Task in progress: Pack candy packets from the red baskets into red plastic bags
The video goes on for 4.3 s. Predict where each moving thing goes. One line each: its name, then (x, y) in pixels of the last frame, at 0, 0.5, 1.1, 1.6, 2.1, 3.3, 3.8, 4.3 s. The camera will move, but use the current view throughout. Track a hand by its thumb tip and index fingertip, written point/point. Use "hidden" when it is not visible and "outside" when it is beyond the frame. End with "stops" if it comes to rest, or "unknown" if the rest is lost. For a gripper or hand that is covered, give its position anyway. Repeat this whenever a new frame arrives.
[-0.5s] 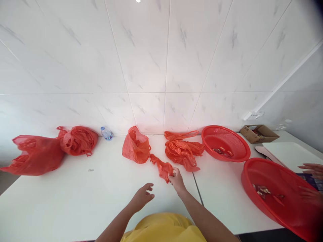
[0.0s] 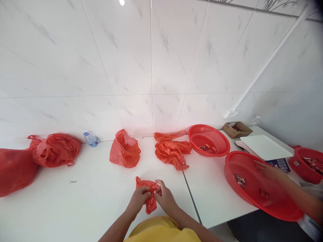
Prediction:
red plastic bag: (149, 193) (146, 187) (147, 185) (166, 191) (156, 190) (161, 187) (160, 177) (161, 174)
small red plastic basket: (209, 141) (209, 141) (209, 141) (209, 141) (209, 141) hidden (191, 146) (191, 146)
handful of red candy packets: (206, 148) (206, 148) (206, 148) (206, 148) (206, 148) hidden (175, 148) (177, 145)
left hand: (152, 194)/(152, 194) (139, 177)/(137, 180) (143, 178)/(143, 174) (158, 194)/(161, 180) (146, 178)/(146, 173) (143, 169)/(139, 165) (144, 165)/(142, 162) (148, 166)/(145, 160)
right hand: (156, 196)/(155, 182) (160, 183)/(160, 176) (159, 180)/(155, 180) unknown

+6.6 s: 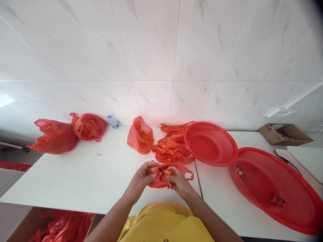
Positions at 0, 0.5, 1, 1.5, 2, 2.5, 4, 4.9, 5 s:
red plastic bag: (170, 175) (162, 183) stops
orange-red candy packet with yellow lettering: (168, 175) (163, 171) (157, 171) (155, 171) (157, 170) (156, 172) (156, 169) stops
left hand: (157, 175)/(158, 165) (161, 179)/(157, 179) (153, 172)/(151, 169) (150, 171)/(151, 166) (152, 171)/(152, 170) (153, 170)/(153, 167) (154, 171)/(156, 168) (151, 169)/(150, 169) (152, 168)/(150, 169)
right hand: (165, 177)/(168, 172) (160, 175)/(164, 168) (162, 174)/(164, 170) (162, 172)/(162, 170) (163, 173)/(163, 169) (159, 175)/(158, 172) (157, 172)/(160, 171) (158, 172)/(159, 169) (158, 172)/(159, 169)

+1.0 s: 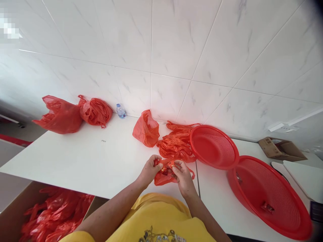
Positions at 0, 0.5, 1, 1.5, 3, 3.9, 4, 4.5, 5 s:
right hand: (173, 166)/(174, 164) (174, 164)/(172, 163) (174, 166)/(173, 163) (170, 167)/(167, 165) (169, 164)/(170, 164) (170, 163)/(169, 162) (170, 163)/(169, 161) (171, 163)/(172, 166) (172, 165)/(173, 168)

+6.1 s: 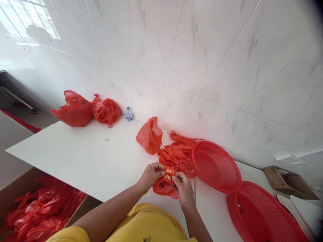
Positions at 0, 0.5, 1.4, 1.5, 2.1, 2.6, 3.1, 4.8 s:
red plastic bag: (166, 188) (166, 188) (166, 188) (166, 188) (166, 188) (166, 188) (165, 181) (168, 181)
left hand: (166, 173)/(165, 171) (165, 173)/(165, 172) (165, 173)/(163, 171) (166, 174)/(163, 172) (167, 175)/(164, 174) (166, 176)/(164, 175) (158, 170)/(160, 165) (157, 165)/(162, 164)
right hand: (173, 176)/(174, 179) (173, 174)/(172, 172) (167, 178)/(165, 179) (167, 179)/(166, 180) (170, 175)/(170, 178) (168, 178)/(167, 176) (168, 181)/(168, 175) (190, 170)/(183, 172)

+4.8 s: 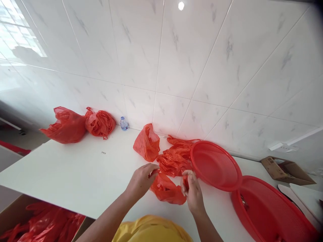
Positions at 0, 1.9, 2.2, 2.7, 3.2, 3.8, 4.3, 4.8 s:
bundle of red plastic bags: (176, 158) (176, 158) (176, 158) (176, 158) (176, 158) (179, 157) (185, 156) (185, 156)
red plastic bag: (169, 189) (167, 178) (166, 178) (165, 179) (156, 183) (106, 161) stops
red plastic bag: hidden hidden hidden hidden hidden hidden (171, 184) (162, 181)
left hand: (156, 173)/(161, 171) (161, 177)/(163, 179) (152, 178)/(157, 175) (153, 184)/(156, 168) (143, 181)/(149, 181) (130, 168)/(129, 161) (161, 203)/(167, 181) (147, 198)/(155, 185)
right hand: (189, 174)/(182, 177) (171, 177)/(166, 175) (176, 174)/(172, 171) unknown

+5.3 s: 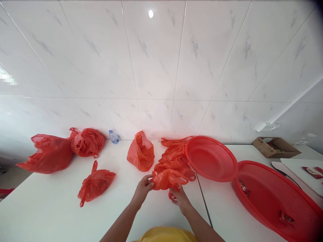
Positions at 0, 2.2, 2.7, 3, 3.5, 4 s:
red plastic bag: (168, 180) (173, 197) (182, 202) (181, 199) (182, 203) (178, 204)
left hand: (154, 183)/(154, 178) (156, 176)/(156, 179) (165, 184)/(163, 179) (165, 182)/(163, 178) (165, 183)/(162, 180) (161, 187)/(159, 183)

